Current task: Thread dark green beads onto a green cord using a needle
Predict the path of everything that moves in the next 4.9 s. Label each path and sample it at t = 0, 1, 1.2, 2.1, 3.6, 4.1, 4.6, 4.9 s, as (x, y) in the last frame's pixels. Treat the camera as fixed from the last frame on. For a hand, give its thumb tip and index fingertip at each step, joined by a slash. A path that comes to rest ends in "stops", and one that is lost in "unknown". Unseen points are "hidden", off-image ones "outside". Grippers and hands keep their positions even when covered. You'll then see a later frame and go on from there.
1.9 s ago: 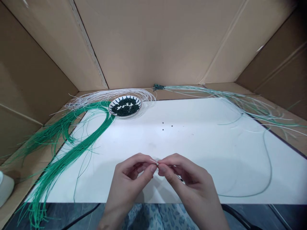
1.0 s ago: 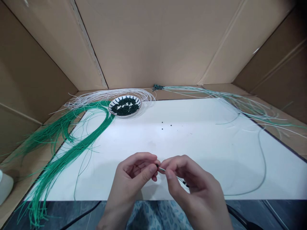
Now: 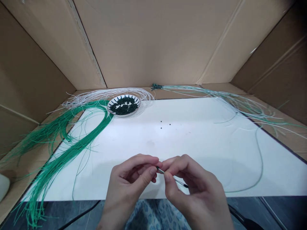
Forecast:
green and white cord strand with beads: (178, 181) (179, 182) (180, 182) (176, 176) (179, 171) (184, 164) (224, 173) (227, 177)
dark green bead: (157, 167) (160, 172) (161, 173) (163, 172) (163, 169) hidden hidden hidden
left hand: (158, 165)/(158, 162) (161, 170)/(160, 167) (162, 170)/(160, 168) (163, 171)/(162, 163) (164, 165)/(162, 176) (169, 159)/(171, 169) (164, 126)/(162, 123) (170, 125)/(168, 122)
right hand: (163, 174)/(168, 181) (162, 174)/(169, 181) (163, 175)/(170, 183) (165, 167)/(167, 180) (163, 169)/(163, 176) (177, 160)/(175, 168) (208, 149)/(205, 156) (211, 149)/(206, 156)

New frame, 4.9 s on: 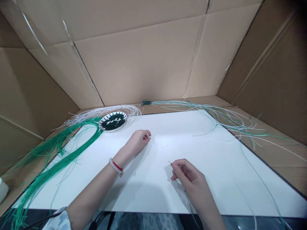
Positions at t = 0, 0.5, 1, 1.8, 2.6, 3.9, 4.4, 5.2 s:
green and white cord strand with beads: (185, 190) (185, 187) (184, 187) (145, 179) (128, 181) (123, 179) (132, 181) (132, 178)
left hand: (152, 139)/(151, 136) (145, 133)/(145, 130) (147, 136)/(146, 132) (131, 162)/(133, 165) (117, 165)/(119, 167) (122, 175)/(123, 175) (132, 177)/(128, 183) (126, 174)/(126, 181)
right hand: (172, 162)/(172, 169) (172, 164)/(172, 173) (172, 164)/(172, 173) (135, 170)/(136, 177) (119, 172)/(119, 180) (119, 176)/(122, 187) (129, 177)/(130, 184) (128, 173)/(129, 181)

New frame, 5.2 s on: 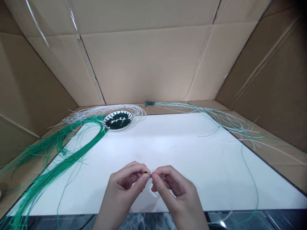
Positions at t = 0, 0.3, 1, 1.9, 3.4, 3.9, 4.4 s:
green and white cord strand with beads: (156, 177) (157, 180) (169, 195) (168, 195) (147, 178) (148, 178) (146, 176)
left hand: (149, 173)/(152, 180) (150, 175)/(154, 174) (152, 181)/(156, 175) (150, 181)/(160, 179) (149, 179)/(148, 178) (149, 176)/(149, 181) (145, 170)/(142, 177)
right hand: (152, 172)/(152, 181) (155, 173)/(158, 187) (155, 183)/(158, 194) (153, 181)/(158, 192) unknown

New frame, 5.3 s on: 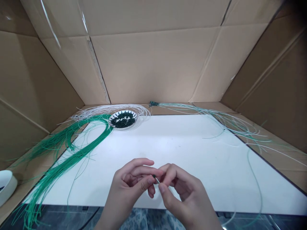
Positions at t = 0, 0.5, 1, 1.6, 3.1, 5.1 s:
green and white cord strand with beads: (159, 182) (159, 181) (160, 183) (162, 183) (165, 183) (132, 166)
left hand: (159, 175)/(153, 165) (159, 174)/(155, 169) (160, 175)/(156, 171) (163, 177)/(157, 173) (163, 183)/(162, 177) (126, 160)/(123, 157)
right hand: (154, 183)/(167, 194) (154, 186)/(170, 194) (154, 187)/(169, 196) (154, 185)/(170, 192) (163, 181)/(172, 191) unknown

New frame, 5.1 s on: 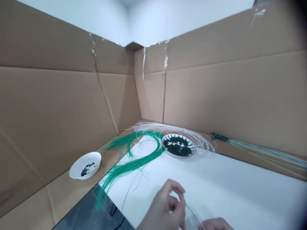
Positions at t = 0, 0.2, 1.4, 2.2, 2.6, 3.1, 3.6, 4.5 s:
green and white cord strand with beads: (195, 216) (196, 217) outside (220, 210) (222, 197) (241, 210) (245, 210) (247, 212)
left hand: (187, 200)/(181, 193) (175, 188)/(174, 183) outside (265, 228)/(246, 226) (220, 196)/(214, 195) (228, 206)/(229, 220) (225, 203)/(233, 214) (226, 205)/(234, 217)

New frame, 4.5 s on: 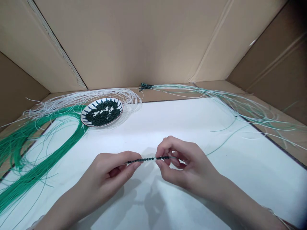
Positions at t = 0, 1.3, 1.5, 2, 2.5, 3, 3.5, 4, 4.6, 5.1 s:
green and white cord strand with beads: (149, 159) (151, 162) (151, 162) (150, 163) (150, 165) (149, 165) (148, 150) (141, 141) (148, 132) (130, 159)
left hand: (136, 163)/(144, 166) (135, 166)/(141, 167) (135, 166)/(142, 167) (136, 166)/(142, 165) (137, 170)/(142, 172) (135, 168)/(142, 169) (138, 158)/(136, 157) (130, 143)/(131, 147) (126, 143)/(131, 138) (150, 157)/(149, 152)
right hand: (157, 166)/(161, 165) (161, 166)/(164, 168) (160, 165)/(163, 167) (161, 166)/(163, 168) (157, 167)/(160, 170) (157, 168)/(159, 170) (154, 155)/(158, 153) (154, 138)/(158, 142) (156, 132)/(156, 132) (142, 148)/(150, 157)

